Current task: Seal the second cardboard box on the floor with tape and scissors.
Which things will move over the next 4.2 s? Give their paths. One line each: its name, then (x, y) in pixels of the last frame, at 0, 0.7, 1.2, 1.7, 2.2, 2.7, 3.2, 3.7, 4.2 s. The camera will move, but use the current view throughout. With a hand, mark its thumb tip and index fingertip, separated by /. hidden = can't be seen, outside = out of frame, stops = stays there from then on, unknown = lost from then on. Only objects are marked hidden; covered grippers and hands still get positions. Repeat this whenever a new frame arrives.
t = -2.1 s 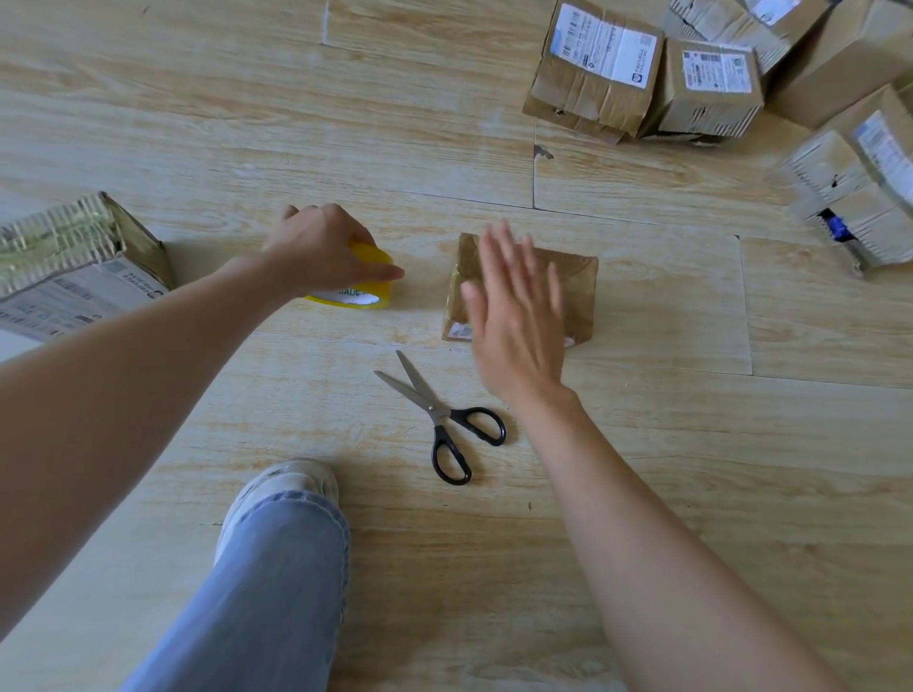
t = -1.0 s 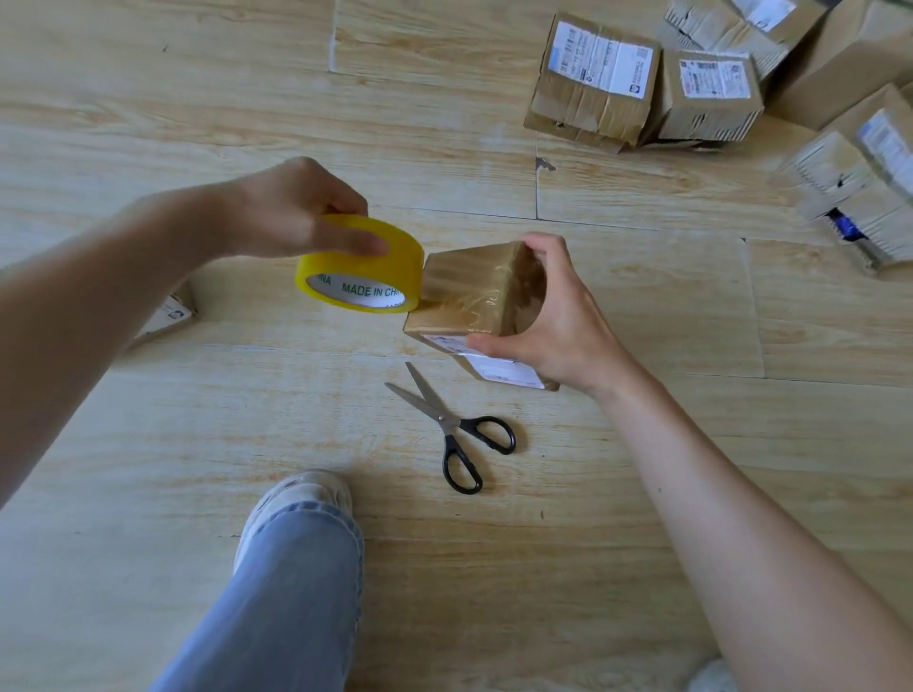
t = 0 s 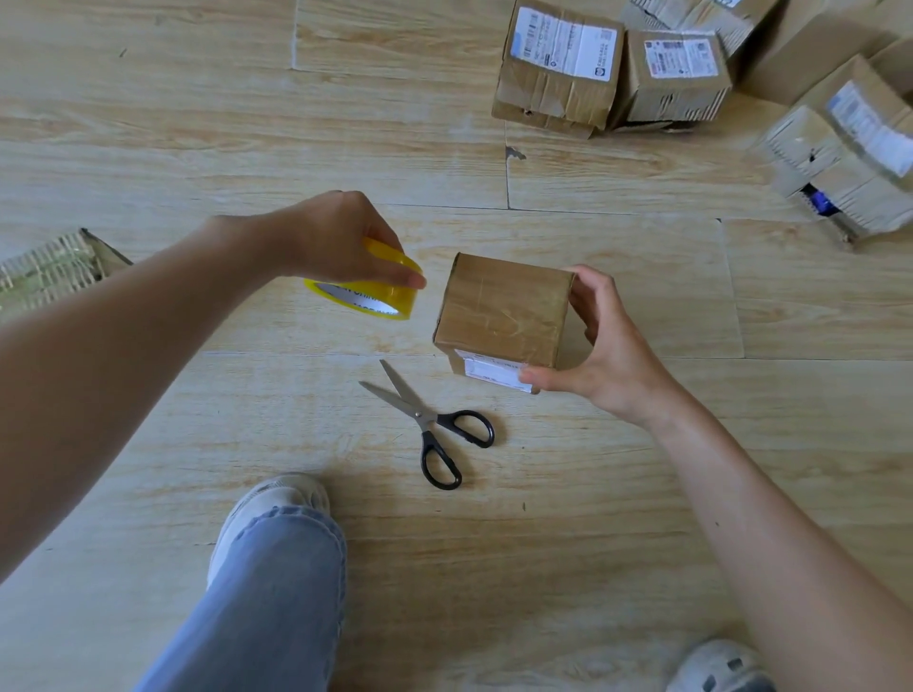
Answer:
yellow tape roll: (365, 281) (410, 309) (403, 320) (395, 325) (320, 298) (320, 283) (318, 306) (323, 313) (334, 321)
small taped cardboard box: (504, 320) (527, 324) (527, 321) (522, 321) (456, 319) (498, 333) (491, 340) stops
left hand: (429, 273)/(412, 268) (465, 299)/(441, 296) (428, 308)/(431, 317) (411, 324)/(366, 330) (369, 284)/(304, 285) (374, 288)/(321, 286) (372, 295)/(357, 297) (373, 302)/(358, 305) (381, 307)/(363, 307)
right hand: (519, 379)/(555, 272) (536, 376)/(605, 271) (453, 363)/(467, 231) (473, 383)/(476, 273) (455, 368)/(490, 252) (526, 395)/(556, 290) (525, 402)/(554, 305) stops

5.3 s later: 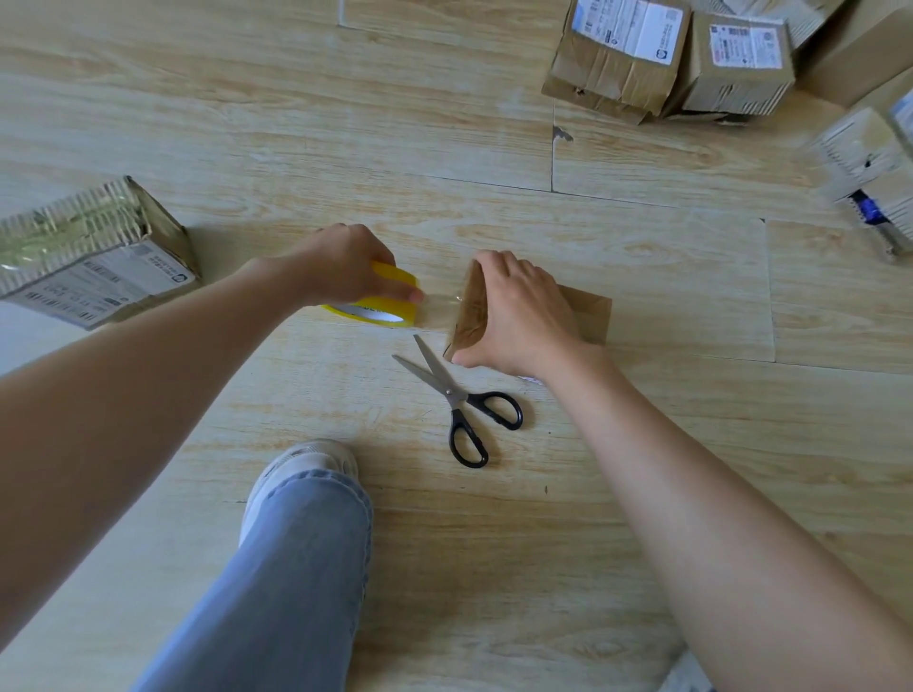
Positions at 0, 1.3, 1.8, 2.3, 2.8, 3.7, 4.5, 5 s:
yellow tape roll: (371, 294) (365, 245) (411, 267) (431, 280) (450, 287) (470, 254) (496, 267) (499, 265)
black-handled scissors: (456, 397) (456, 397) (456, 397) (456, 397) (456, 397) (456, 397) (456, 396) (575, 424)
small taped cardboard box: (525, 320) (530, 308) (553, 313) (563, 312) (578, 314) (553, 302) (567, 300) (567, 301)
left hand: (427, 288)/(388, 291) (426, 239)/(390, 242) (467, 259)/(433, 266) (490, 274)/(455, 274) (512, 289)/(470, 285) (546, 257)/(527, 224) (566, 254)/(566, 237) (569, 253)/(569, 238)
right hand: (450, 354)/(472, 262) (547, 365)/(580, 248) (579, 379)/(611, 262) (589, 382)/(625, 272) (507, 367)/(563, 225) (577, 343)/(621, 250) (466, 418)/(487, 394) (541, 452)/(540, 457)

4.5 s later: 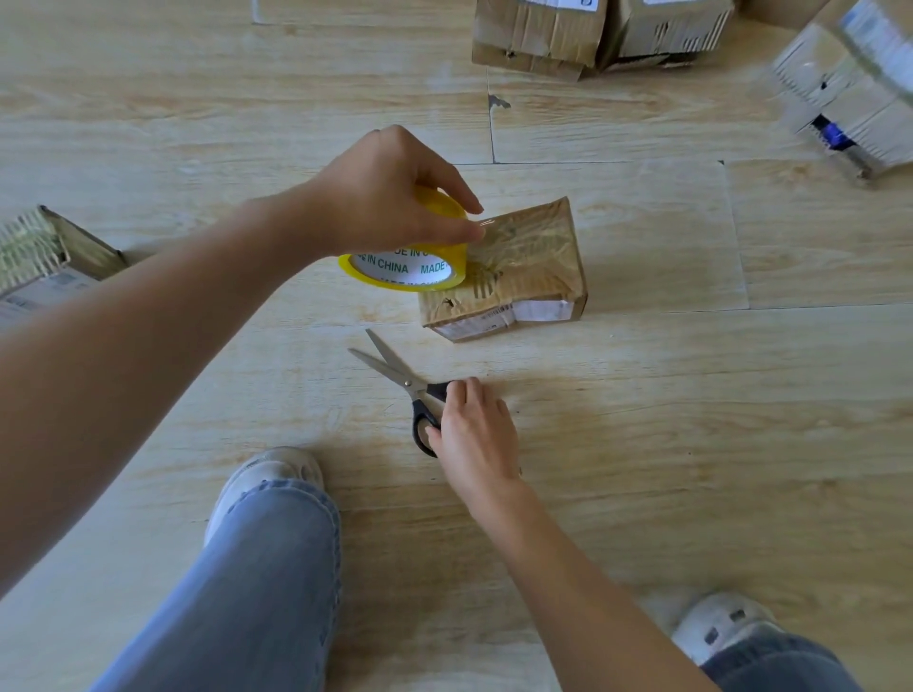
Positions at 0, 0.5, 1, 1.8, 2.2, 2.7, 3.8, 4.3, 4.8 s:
yellow tape roll: (404, 244) (407, 241) (415, 247) (409, 233) (367, 238) (358, 278) (360, 294) stops
black-handled scissors: (415, 387) (519, 399) (540, 316) (567, 329) (560, 327) (548, 334) (475, 407) stops
small taped cardboard box: (505, 271) (505, 272) (506, 278) (525, 289) stops
left hand: (482, 221)/(485, 203) (486, 220)/(489, 204) (495, 231)/(498, 221) (441, 220)/(438, 207) (383, 241)/(371, 226) (386, 328)/(367, 316) (389, 299)/(393, 268) (504, 252)/(434, 232) (466, 249)/(436, 232)
right hand: (429, 407)/(450, 381) (481, 432)/(495, 437) (511, 316)/(512, 381) (539, 332)/(541, 374) (528, 338)/(548, 369) (515, 347)/(548, 376) (486, 439)/(505, 401) (569, 232)/(610, 241) (518, 270)/(615, 245)

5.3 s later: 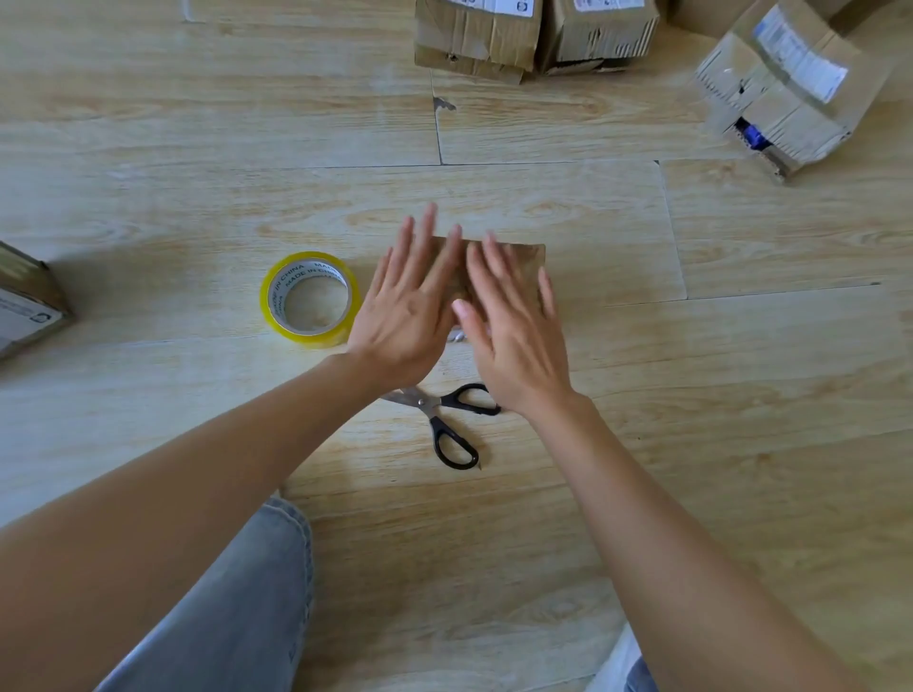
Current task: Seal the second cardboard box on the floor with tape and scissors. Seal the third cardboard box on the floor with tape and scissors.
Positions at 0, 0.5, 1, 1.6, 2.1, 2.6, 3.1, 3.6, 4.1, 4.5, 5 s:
small taped cardboard box: (472, 288) (472, 288) (372, 183) (74, 385) (18, 373) (5, 362) stops
cardboard box with blue-and-white label: (478, 30) (478, 30) (478, 30) (478, 30) (478, 30) (478, 30) (478, 30) (475, 14) (472, 29) (461, 54) (485, 156)
left hand: (459, 291)/(449, 221) (399, 247)/(400, 250) (194, 120)/(240, 124) outside outside outside outside outside (419, 12)/outside (403, 12)/outside (409, 117)/(413, 106)
right hand: (460, 294)/(481, 238) (552, 248)/(516, 277) (413, 162)/(402, 184) (25, 386)/(74, 358) (4, 384)/(46, 331) outside/(87, 195) (469, 54)/(496, 46) (526, 30)/(550, 35) (513, 32)/(536, 32) (517, 61)/(516, 58) (558, 139)/(559, 138)

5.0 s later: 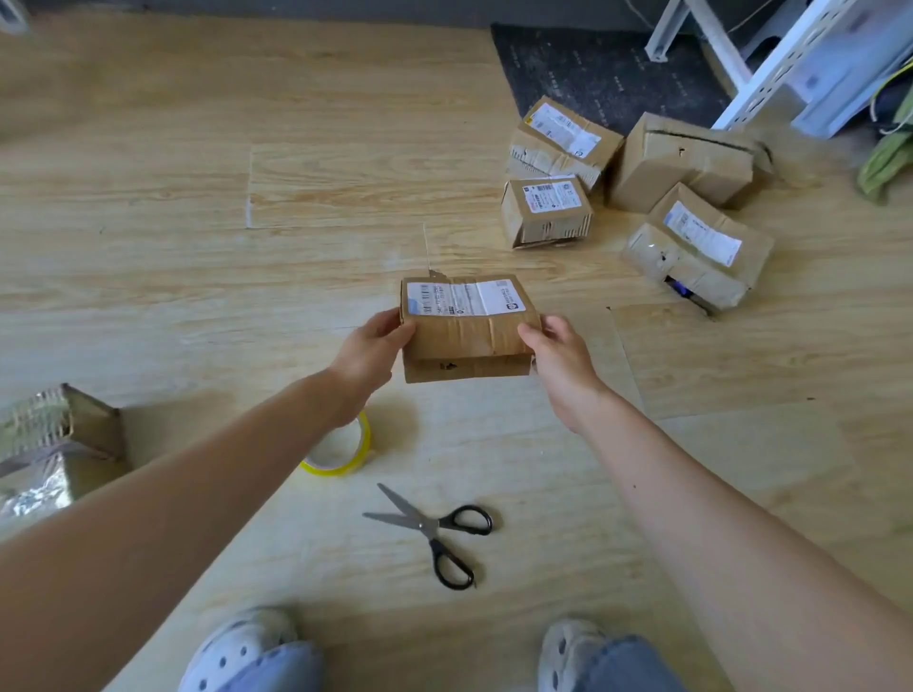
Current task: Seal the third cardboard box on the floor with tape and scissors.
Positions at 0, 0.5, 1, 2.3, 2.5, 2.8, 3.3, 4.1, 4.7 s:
yellow tape roll: (334, 439) (334, 439) (334, 439) (334, 439) (334, 439) (334, 439) (329, 438) (326, 414) (348, 456)
cardboard box with blue-and-white label: (468, 327) (469, 451) (458, 477) (454, 453) (456, 452) (450, 454) (448, 460) (455, 468) (455, 468)
left hand: (409, 319)/(413, 305) (411, 457)/(414, 433) (395, 448)/(408, 450) (438, 449)/(436, 398) (438, 443)/(437, 392) (440, 466)/(427, 401) (344, 471)/(338, 450) (324, 455)/(319, 431) (356, 443)/(321, 467)
right hand: (518, 324)/(519, 321) (522, 470)/(529, 462) (530, 457)/(529, 453) (469, 451)/(473, 405) (467, 445)/(474, 399) (464, 447)/(470, 396) (466, 457)/(470, 417) (368, 414)/(375, 381) (418, 411)/(414, 418)

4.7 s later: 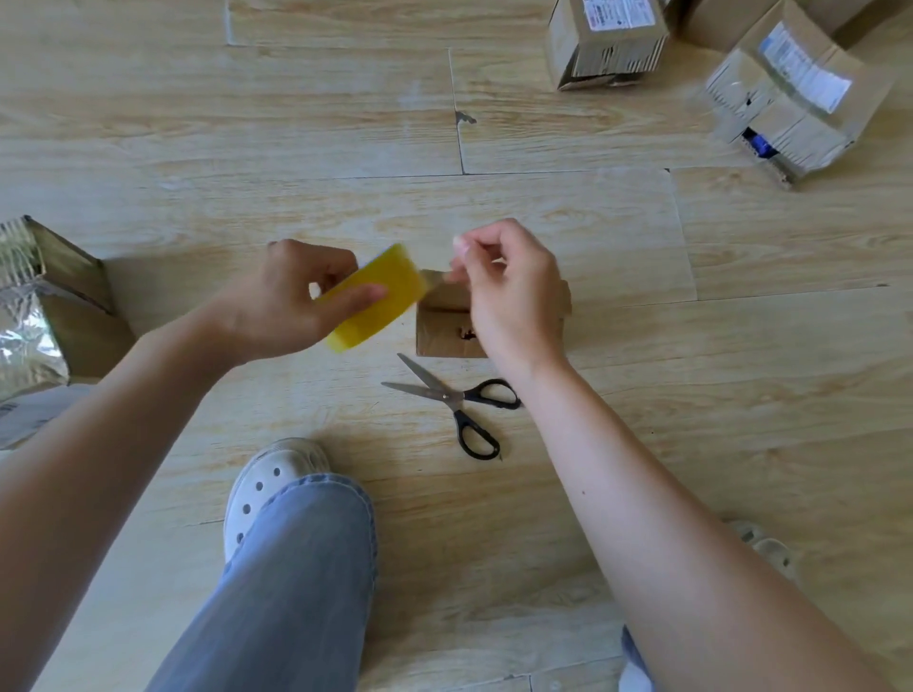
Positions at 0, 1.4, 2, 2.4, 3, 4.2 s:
yellow tape roll: (371, 297) (308, 293) (322, 303) (325, 313) (340, 308) (354, 323)
left hand: (382, 276)/(340, 307) (372, 267)/(341, 273) (381, 281)/(356, 278) (384, 291)/(356, 291) (394, 293)/(362, 293) (410, 297)/(377, 296)
right hand: (456, 245)/(450, 253) (609, 289)/(608, 306) (604, 306)/(603, 321) (598, 317)/(595, 330) (585, 314)/(579, 327) (550, 317)/(576, 293)

